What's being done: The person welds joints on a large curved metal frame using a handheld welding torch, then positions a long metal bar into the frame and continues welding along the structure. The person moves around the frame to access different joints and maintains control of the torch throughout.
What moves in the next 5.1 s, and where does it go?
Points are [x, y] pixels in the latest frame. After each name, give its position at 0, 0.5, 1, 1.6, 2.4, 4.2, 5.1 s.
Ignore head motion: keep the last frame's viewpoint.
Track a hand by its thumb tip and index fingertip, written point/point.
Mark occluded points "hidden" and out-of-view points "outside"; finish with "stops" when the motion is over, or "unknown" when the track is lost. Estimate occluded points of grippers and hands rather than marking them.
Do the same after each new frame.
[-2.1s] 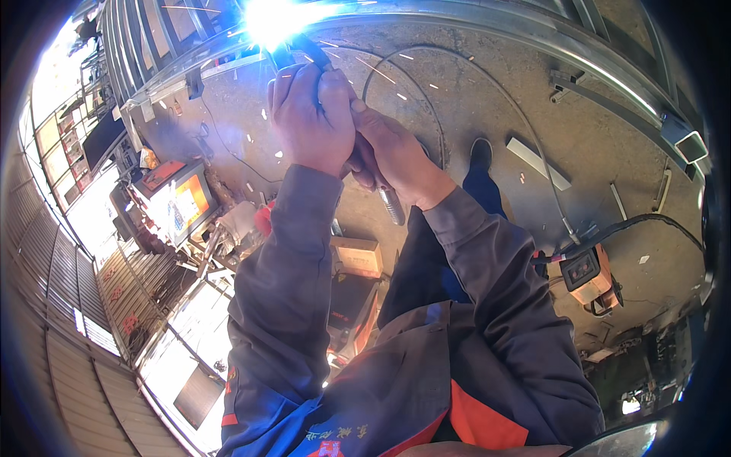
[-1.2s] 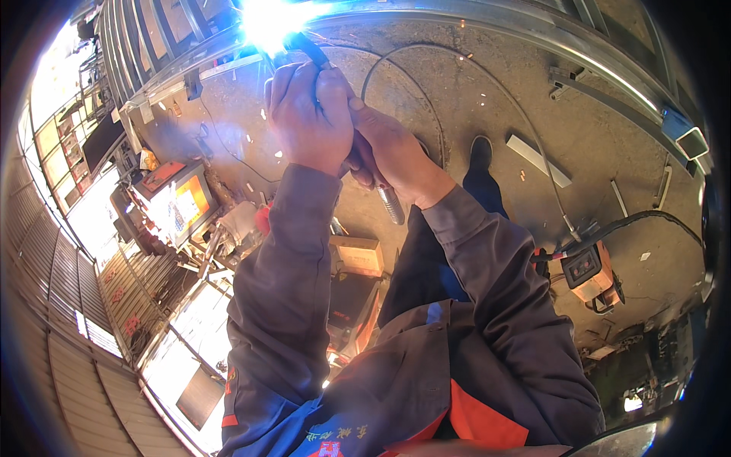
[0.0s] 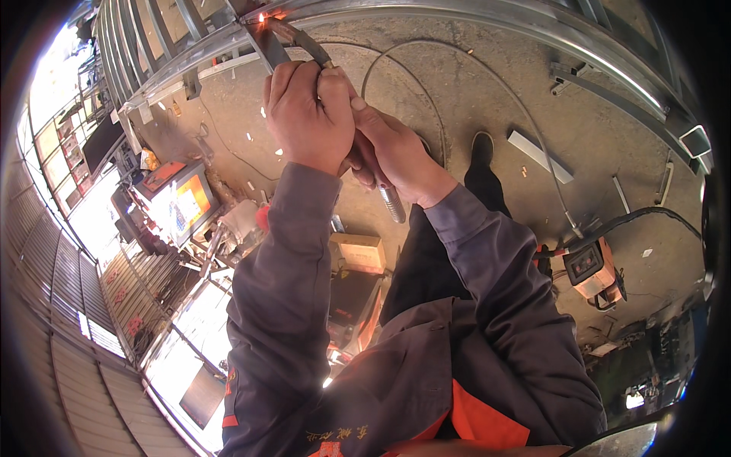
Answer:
welding torch with red handle: [352, 119] [349, 116] [351, 105] [377, 196] [230, 110] [212, 125] [213, 112]
left hand: [331, 73]/[331, 82] [328, 72]/[324, 74] [323, 73]/[331, 87] [313, 128]/[314, 118] [221, 100]/[235, 77] [209, 131]/[223, 105] [211, 121]/[227, 90]
right hand: [358, 96]/[331, 136] [356, 92]/[337, 140] [362, 105]/[340, 136] [344, 249]/[366, 199] [217, 127]/[228, 105] [210, 140]/[206, 110] [211, 130]/[204, 101]

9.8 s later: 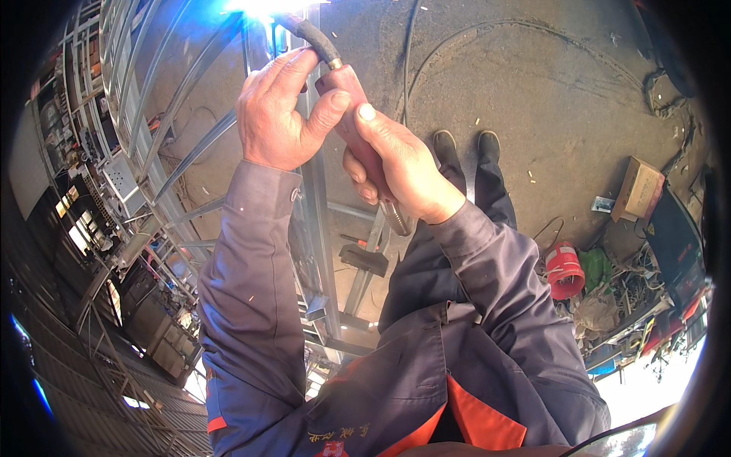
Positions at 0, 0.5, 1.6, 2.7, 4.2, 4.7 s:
welding torch with red handle: [344, 93] [345, 92] [348, 92] [339, 89] [506, 288] [390, 361]
left hand: [355, 97]/[320, 56] [353, 96]/[318, 56] [360, 97]/[326, 55] [350, 93]/[317, 54] [367, 168]/[352, 131] [384, 364]/[380, 356]
right hand: [366, 102]/[334, 131] [367, 99]/[334, 135] [368, 100]/[335, 130] [356, 103]/[332, 134] [514, 333]/[483, 243] [391, 375]/[399, 354]

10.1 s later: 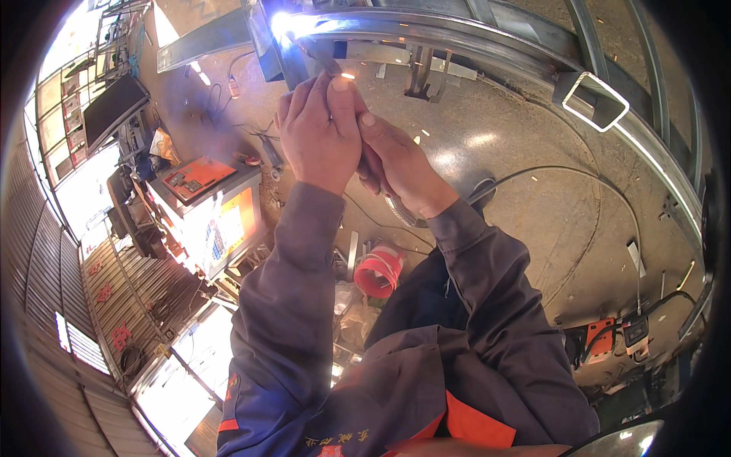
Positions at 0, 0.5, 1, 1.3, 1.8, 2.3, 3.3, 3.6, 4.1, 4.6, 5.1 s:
welding torch with red handle: [360, 112] [359, 113] [360, 112] [360, 112] [360, 112] [360, 112] [361, 112] [363, 113] [363, 111] [365, 112] [497, 202]
left hand: [336, 85]/[334, 82] [341, 85]/[332, 78] [335, 85]/[332, 80] [338, 83]/[336, 84] [339, 88]/[339, 91] [337, 84]/[338, 87] [346, 83]/[335, 76] [344, 83]/[337, 80] [346, 86]/[336, 77] [348, 86]/[338, 76] [349, 82]/[342, 100]
right hand: [364, 114]/[346, 143] [365, 113]/[345, 143] [365, 114]/[344, 142] [367, 113]/[344, 142] [366, 114]/[348, 146] [367, 112]/[346, 142] [368, 111]/[344, 138] [370, 114]/[345, 139] [368, 110]/[346, 141] [369, 110]/[347, 140] [506, 211]/[486, 187]

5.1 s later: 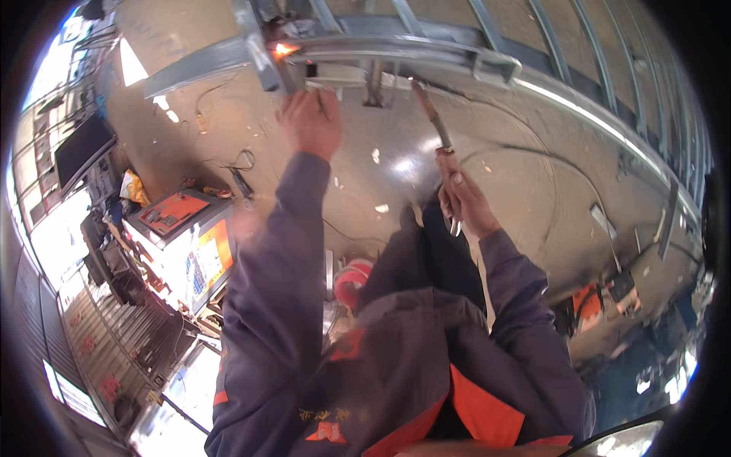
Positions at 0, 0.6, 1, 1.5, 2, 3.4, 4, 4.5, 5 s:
welding torch with red handle: [448, 166] [491, 219] [439, 172] [507, 210] [517, 283] [514, 389] [481, 304] [485, 308] hidden
left hand: [326, 88]/[321, 104] [329, 87]/[323, 100] [337, 90]/[331, 94] [340, 91]/[332, 87] [327, 81]/[319, 83] [338, 82]/[329, 82] [337, 78]/[326, 72] [379, 169]/[372, 162] [373, 218]/[375, 207]
right hand: [456, 168]/[437, 159] [475, 233]/[479, 233] [425, 194]/[429, 192] [487, 204]/[477, 204] [517, 266]/[512, 263] [510, 374]/[507, 373] [466, 310]/[474, 310] [469, 308]/[473, 310] [513, 294]/[514, 290]

